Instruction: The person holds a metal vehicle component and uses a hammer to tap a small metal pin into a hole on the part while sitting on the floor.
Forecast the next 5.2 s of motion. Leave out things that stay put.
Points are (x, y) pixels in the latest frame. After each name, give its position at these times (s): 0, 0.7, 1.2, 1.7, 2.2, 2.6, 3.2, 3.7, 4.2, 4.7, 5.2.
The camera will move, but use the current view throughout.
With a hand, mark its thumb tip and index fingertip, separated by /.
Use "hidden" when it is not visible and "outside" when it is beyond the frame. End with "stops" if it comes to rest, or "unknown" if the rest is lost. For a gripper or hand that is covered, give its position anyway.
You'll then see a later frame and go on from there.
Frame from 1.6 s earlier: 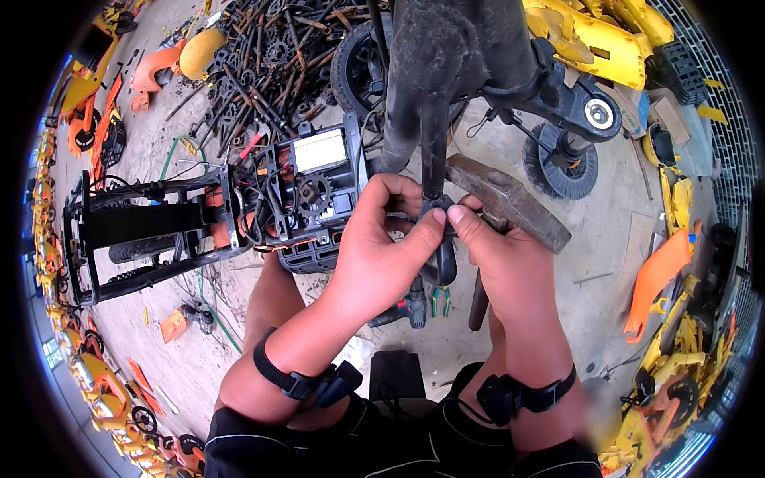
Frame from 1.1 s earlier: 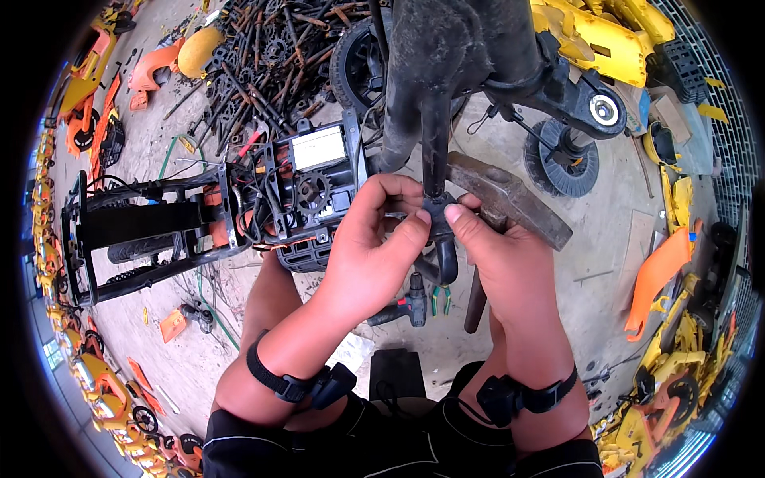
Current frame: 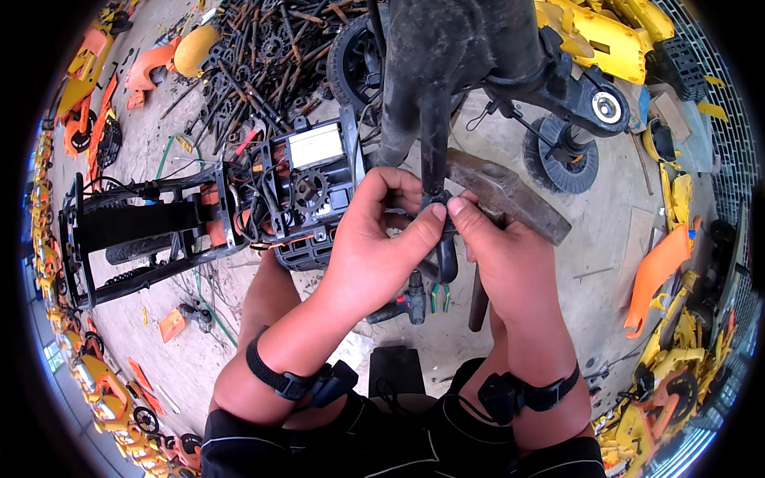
steel hammer with dark handle: (507, 195) (507, 194) (507, 193) (543, 181) (513, 195) (532, 193) (527, 203) (511, 208) (505, 210) stops
left hand: (439, 214)/(420, 192) (441, 216)/(419, 194) (440, 214)/(421, 193) (442, 216)/(420, 195) (438, 217)/(419, 196) (436, 219)/(418, 196) (437, 226)/(420, 193) (433, 231)/(419, 192) (432, 218)/(421, 192) (437, 222)/(421, 193) (431, 218)/(418, 196)
right hand: (457, 205)/(461, 194) (463, 208)/(465, 198) (463, 208)/(464, 197) (502, 186)/(498, 178) (467, 213)/(479, 197) (492, 195)/(495, 181) (485, 198)/(493, 191) (468, 212)/(475, 186) (455, 219)/(467, 194) stops

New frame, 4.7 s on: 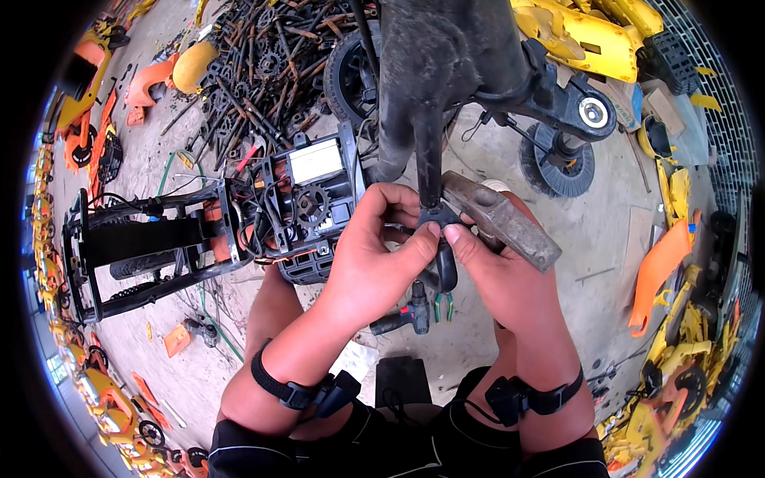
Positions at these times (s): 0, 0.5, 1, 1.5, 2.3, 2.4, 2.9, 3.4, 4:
steel hammer with dark handle: (500, 219) (498, 221) (497, 221) (496, 220) (531, 214) (529, 216) (547, 224) (496, 249) (482, 251)
left hand: (435, 233)/(418, 206) (429, 229)/(416, 208) (429, 221)/(414, 208) (404, 208)/(412, 208) (431, 250)/(441, 225) (429, 251)/(440, 228) (432, 260)/(430, 249) (390, 277)/(402, 275) (379, 270)/(398, 269)
right hand: (451, 233)/(463, 208) (456, 231)/(464, 208) (455, 229)/(462, 208) (458, 227)/(464, 207) (491, 219)/(491, 204) (489, 222)/(489, 206) (488, 239)/(487, 232) (420, 284)/(425, 262) (410, 278)/(416, 257)

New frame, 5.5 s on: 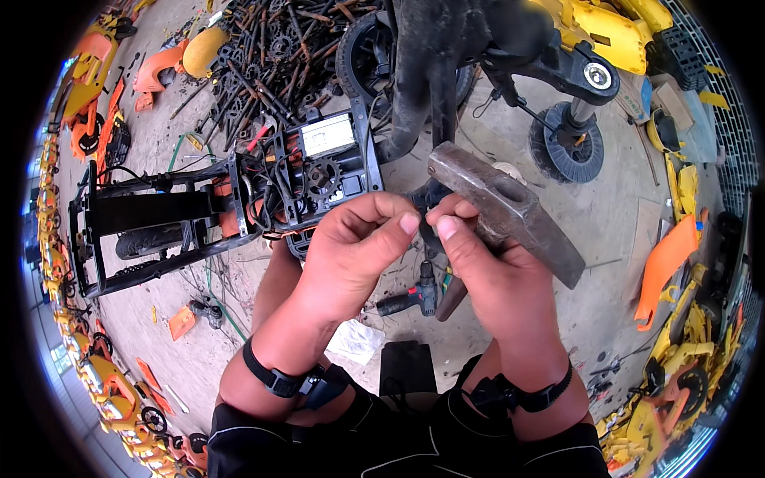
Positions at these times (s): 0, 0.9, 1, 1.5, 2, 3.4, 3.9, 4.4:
steel hammer with dark handle: (506, 208) (494, 216) (494, 217) (494, 219) (509, 211) (497, 204) (498, 203) (510, 200)
small metal pin: (423, 216) (408, 197) (407, 196) (411, 202) stops
left hand: (410, 222)/(417, 222) (403, 208)/(399, 196) (402, 208)/(399, 196) (406, 215)/(401, 199) (407, 213)/(401, 203) (405, 209)/(403, 196) stops
right hand: (447, 223)/(454, 205) (433, 237)/(439, 204) (433, 237)/(437, 205) (443, 243)/(448, 213) (469, 242)/(448, 208) (446, 222)/(447, 202) (448, 221)/(450, 201) (454, 219)/(453, 197)

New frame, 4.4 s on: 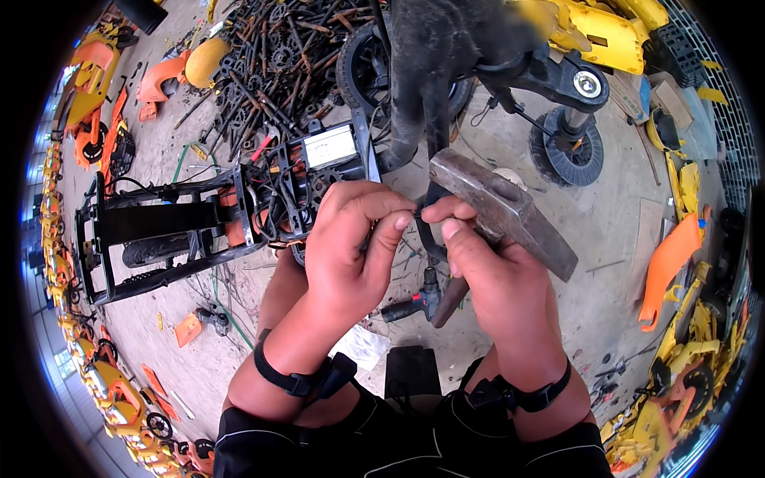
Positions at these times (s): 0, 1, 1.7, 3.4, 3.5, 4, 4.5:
steel hammer with dark handle: (503, 209) (495, 206) (557, 195) (572, 186) (572, 185) (580, 184) (576, 206)
small metal pin: (415, 212) (416, 217) (422, 202) (444, 194) (448, 195) hidden hidden
left hand: (407, 217)/(402, 206) (405, 220)/(404, 213) (413, 209)/(409, 201) (434, 200)/(433, 190) (439, 202)/(438, 190) (446, 208)/(443, 184) (435, 218)/(422, 179)
right hand: (450, 229)/(448, 208) (438, 214)/(428, 207) (508, 203)/(501, 202) (531, 196)/(524, 184) (531, 195)/(524, 183) (548, 179)/(534, 168) (538, 201)/(545, 187)

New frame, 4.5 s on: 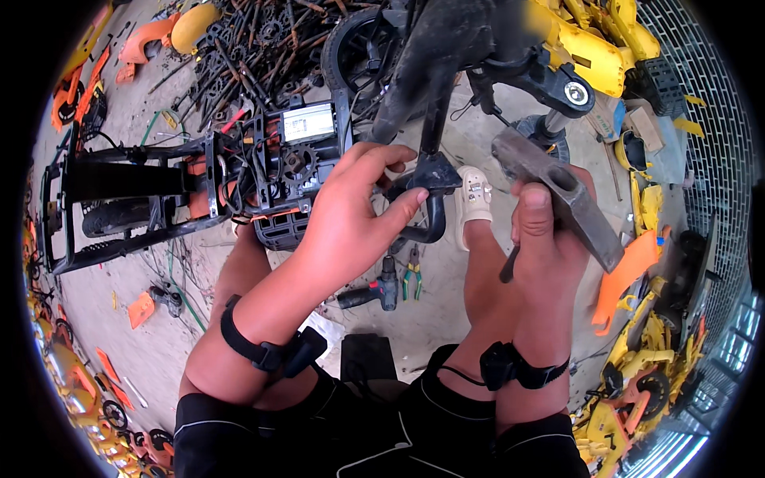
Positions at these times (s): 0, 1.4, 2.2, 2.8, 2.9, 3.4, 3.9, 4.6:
steel hammer with dark handle: (557, 194) (536, 155) (527, 166) (499, 160) (510, 156) (495, 163) (499, 160) (540, 148)
left hand: (418, 196)/(410, 157) (447, 222)/(425, 161) (443, 235)/(423, 154) stops
right hand: (525, 185)/(528, 176) (495, 158)/(506, 157) (482, 169)/(492, 165) (456, 167)/(472, 166) (468, 162)/(483, 162) (451, 170)/(469, 171) (454, 168)/(474, 170) (482, 151)/(491, 153)

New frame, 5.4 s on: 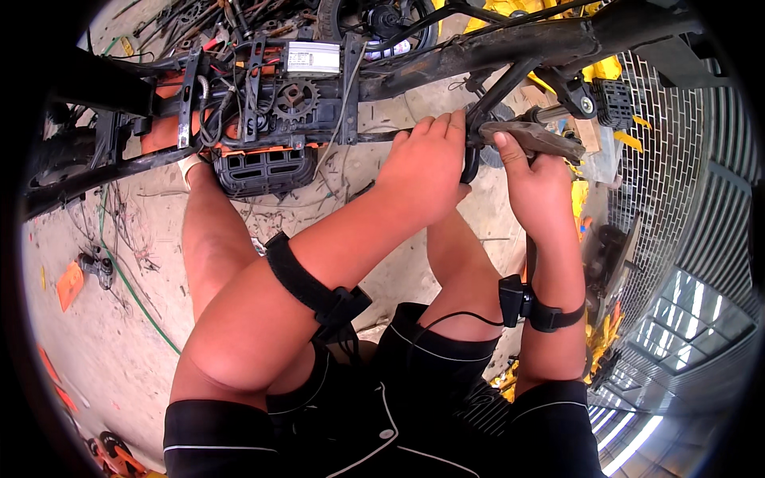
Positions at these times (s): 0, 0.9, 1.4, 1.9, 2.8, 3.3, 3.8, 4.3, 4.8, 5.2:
steel hammer with dark handle: (532, 139) (560, 137) (578, 138) (566, 135) (528, 138) (535, 147) (530, 139) (557, 137) (575, 135) (530, 147)
right hand: (498, 135)/(498, 137) (527, 126)/(523, 127) (540, 126)/(535, 132) (530, 127)/(525, 127) (494, 136)/(495, 141) (500, 141)/(502, 140) (499, 134)/(499, 138) (520, 128)/(518, 129) (537, 126)/(533, 130) (501, 144)/(502, 147)

